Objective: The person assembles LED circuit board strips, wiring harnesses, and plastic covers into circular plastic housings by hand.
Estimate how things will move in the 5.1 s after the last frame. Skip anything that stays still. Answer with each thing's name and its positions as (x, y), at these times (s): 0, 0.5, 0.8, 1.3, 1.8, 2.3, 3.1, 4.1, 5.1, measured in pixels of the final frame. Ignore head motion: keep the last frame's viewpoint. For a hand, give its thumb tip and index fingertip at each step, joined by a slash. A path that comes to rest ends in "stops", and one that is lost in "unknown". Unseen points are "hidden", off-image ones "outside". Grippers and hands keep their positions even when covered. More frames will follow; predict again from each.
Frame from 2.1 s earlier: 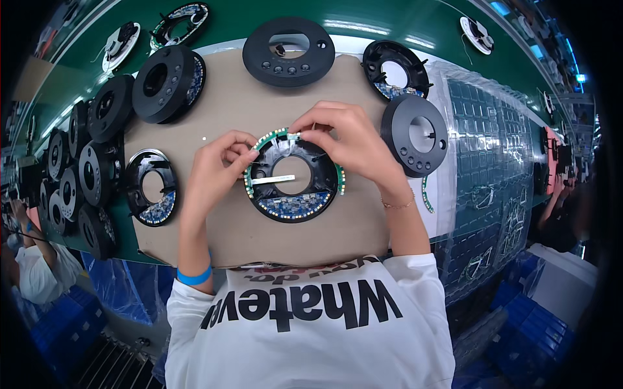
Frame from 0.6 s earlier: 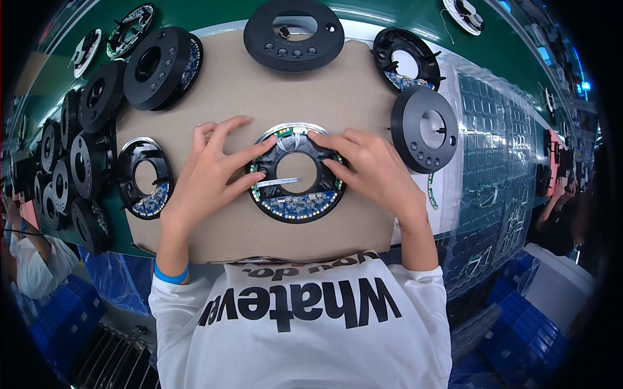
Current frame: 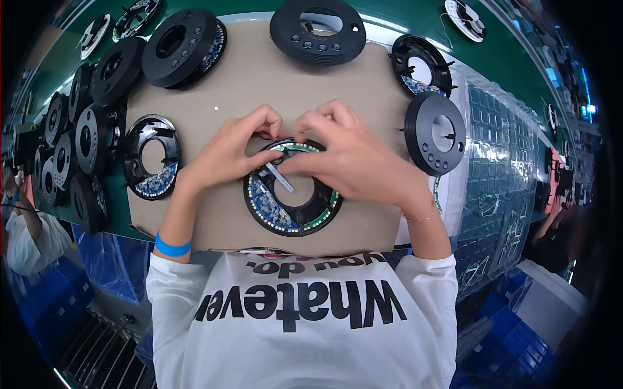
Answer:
black round housing with blue circuit board: (293, 188) (282, 186) (278, 181) (281, 184) (278, 180) (276, 180) (275, 180) (280, 177) (281, 177)
curved green LED strip with white ribbon cable: (304, 147) (297, 142) (290, 142) (310, 215) (308, 214) (278, 138) (284, 135) (309, 212) (310, 210)
left hand: (278, 157)/(278, 130) (272, 147)/(282, 136) (252, 138)/(265, 109) (258, 174)/(238, 132) (244, 176)/(235, 161) (252, 175)/(245, 166) (249, 174)/(242, 163) (287, 227)/(241, 159) (279, 221)/(247, 167)
right hand: (307, 175)/(297, 166) (283, 182)/(272, 178) (271, 180)/(263, 170) (269, 177)/(258, 161) (270, 176)/(258, 159) (263, 175)/(250, 158) (271, 171)/(269, 166) (278, 173)/(273, 167) (277, 176)/(270, 169)

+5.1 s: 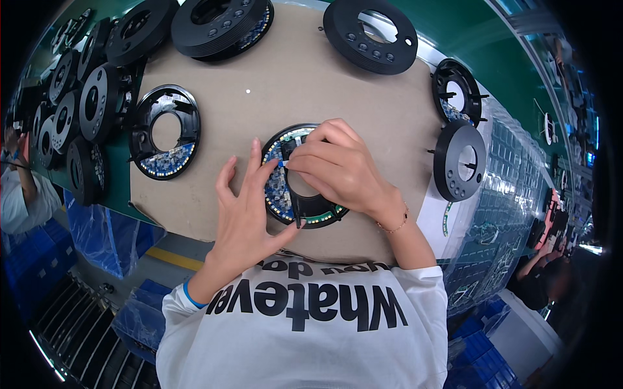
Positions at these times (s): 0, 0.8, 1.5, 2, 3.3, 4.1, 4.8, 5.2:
black round housing with blue circuit board: (306, 176) (307, 177) (307, 175) (308, 175) (304, 175) (304, 181) (430, 0) (437, 13)
curved green LED strip with white ribbon cable: (329, 215) (331, 215) (332, 215) (332, 214) (327, 214) (335, 212) (420, 13) (430, 14)
right hand: (302, 175)/(297, 166) (303, 177)/(299, 165) (301, 173)/(298, 164) (300, 173)/(298, 165) (300, 172)/(302, 168) (316, 155)/(313, 138) (458, 8)/(457, 6) (451, 35)/(460, 27)

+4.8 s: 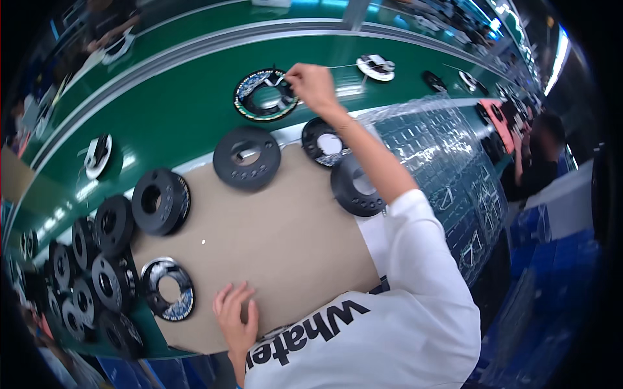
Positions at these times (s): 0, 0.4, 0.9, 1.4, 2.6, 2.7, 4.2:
black round housing with blue circuit board: (266, 94) (279, 95) (271, 103) stops
curved green LED strip with white ribbon cable: (261, 117) (270, 108) (268, 114) stops
black round housing with blue circuit board: (358, 185) (358, 185) (343, 197) (308, 246) (285, 265) stops
curved green LED strip with white ribbon cable: hidden hidden hidden hidden (304, 256) (303, 255) (256, 293)
left hand: (253, 305)/(251, 295) (253, 298)/(253, 289) (268, 302)/(256, 270) (305, 296)/(303, 262) (263, 308)/(260, 290) (261, 309)/(259, 291) (248, 290)/(257, 285)
right hand: (288, 77)/(288, 75) (301, 98)/(304, 85) (331, 232)/(332, 177) (336, 246)/(322, 222) (317, 268)/(305, 263) (314, 265)/(302, 260) (303, 298)/(296, 291)

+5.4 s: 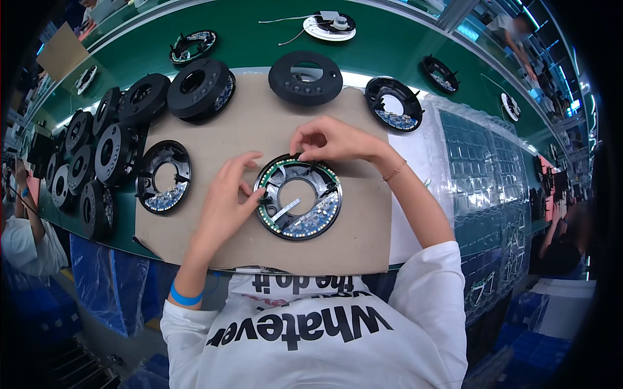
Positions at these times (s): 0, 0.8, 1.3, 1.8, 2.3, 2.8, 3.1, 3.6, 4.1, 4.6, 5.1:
black round housing with blue circuit board: (298, 196) (293, 201) (279, 216) (275, 227) (275, 228) (272, 229) (271, 233) (267, 234) stops
curved green LED strip with white ribbon cable: (287, 162) (283, 166) (294, 183) (299, 201) (300, 198) (293, 195) (303, 257) (301, 257) (297, 259) stops
black round housing with blue circuit board: (440, 74) (440, 74) (411, 64) (403, 54) (383, 100) (338, 155) stops
left hand: (261, 190)/(262, 174) (258, 213)/(263, 178) (244, 203)/(252, 184) (243, 211)/(251, 198) (245, 206)/(251, 194) (249, 201)/(254, 187) (252, 199)/(260, 182) (248, 198)/(257, 189) (243, 231)/(231, 189) (244, 230)/(241, 183) (240, 233)/(235, 189)
right hand: (300, 161)/(296, 157) (321, 186)/(299, 167) (415, 79)/(411, 57) (414, 73)/(415, 68) (416, 134)/(412, 124) (336, 208)/(333, 198) (271, 227)/(255, 225) (254, 229)/(243, 222) (253, 226)/(243, 217) (252, 228)/(234, 211) (250, 230)/(229, 213)

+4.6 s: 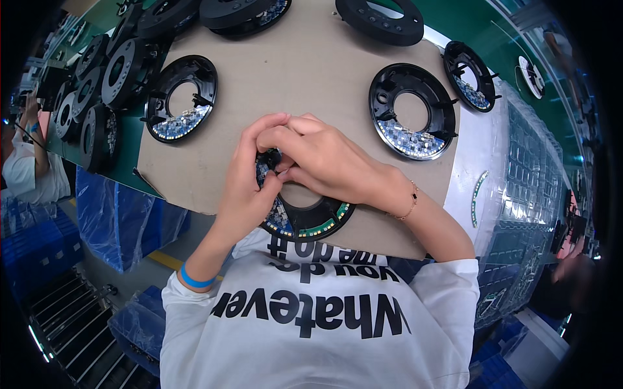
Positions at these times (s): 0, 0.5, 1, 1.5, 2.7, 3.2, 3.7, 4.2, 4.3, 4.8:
curved green LED strip with white ribbon cable: (331, 223) (329, 224) (329, 224) (329, 224) (329, 224) (329, 224) (328, 225) (328, 225) (328, 225) (349, 207)
left hand: (270, 174)/(278, 115) (265, 176)/(270, 121) (262, 178)/(255, 162) (261, 175)/(253, 173) (278, 232)/(261, 172) (279, 232)/(262, 170) (279, 232)/(260, 171) (277, 230)/(267, 174) (274, 230)/(267, 173) (256, 207)/(247, 157)
right hand: (282, 173)/(264, 150) (278, 175)/(257, 151) (281, 176)/(248, 148) (278, 181)/(264, 161) (288, 178)/(290, 173) (290, 179)/(294, 176) (288, 177)/(291, 173) (289, 177)/(291, 171) (289, 177)/(291, 171) (322, 144)/(308, 135)

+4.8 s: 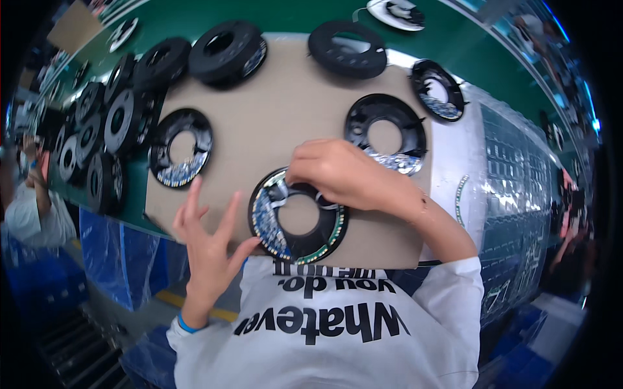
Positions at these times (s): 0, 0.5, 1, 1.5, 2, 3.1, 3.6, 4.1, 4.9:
black round housing with blue circuit board: (298, 215) (440, 21) (455, 49) stops
curved green LED strip with white ribbon cable: (337, 231) (427, 26) (443, 41) stops
black round housing with blue circuit board: (385, 137) (385, 137) (385, 137) (385, 137) (385, 137) (385, 137) (374, 154) (351, 200) (358, 198)
curved green LED strip with white ribbon cable: hidden hidden hidden hidden hidden (533, 264) (496, 230) (522, 229) (467, 218)
tangled bunch of green LED strips: hidden hidden hidden (523, 240) (523, 240) (530, 253) (484, 243) (498, 248) (502, 244)
left hand: (255, 242)/(242, 199) (251, 227)/(260, 207) (252, 219)/(257, 188) (352, 224)/(373, 178) (359, 228)/(360, 184) (346, 228)/(365, 192) (334, 235)/(351, 199) (307, 246)/(298, 202) (286, 210)/(306, 182)
right hand: (305, 180)/(292, 174) (456, 33)/(454, 30) (478, 71)/(486, 56) (524, 248)/(531, 260) (520, 231)/(531, 235) (529, 269)/(543, 253) (494, 241)/(502, 219) (518, 242)/(525, 224) (484, 230)/(485, 205)

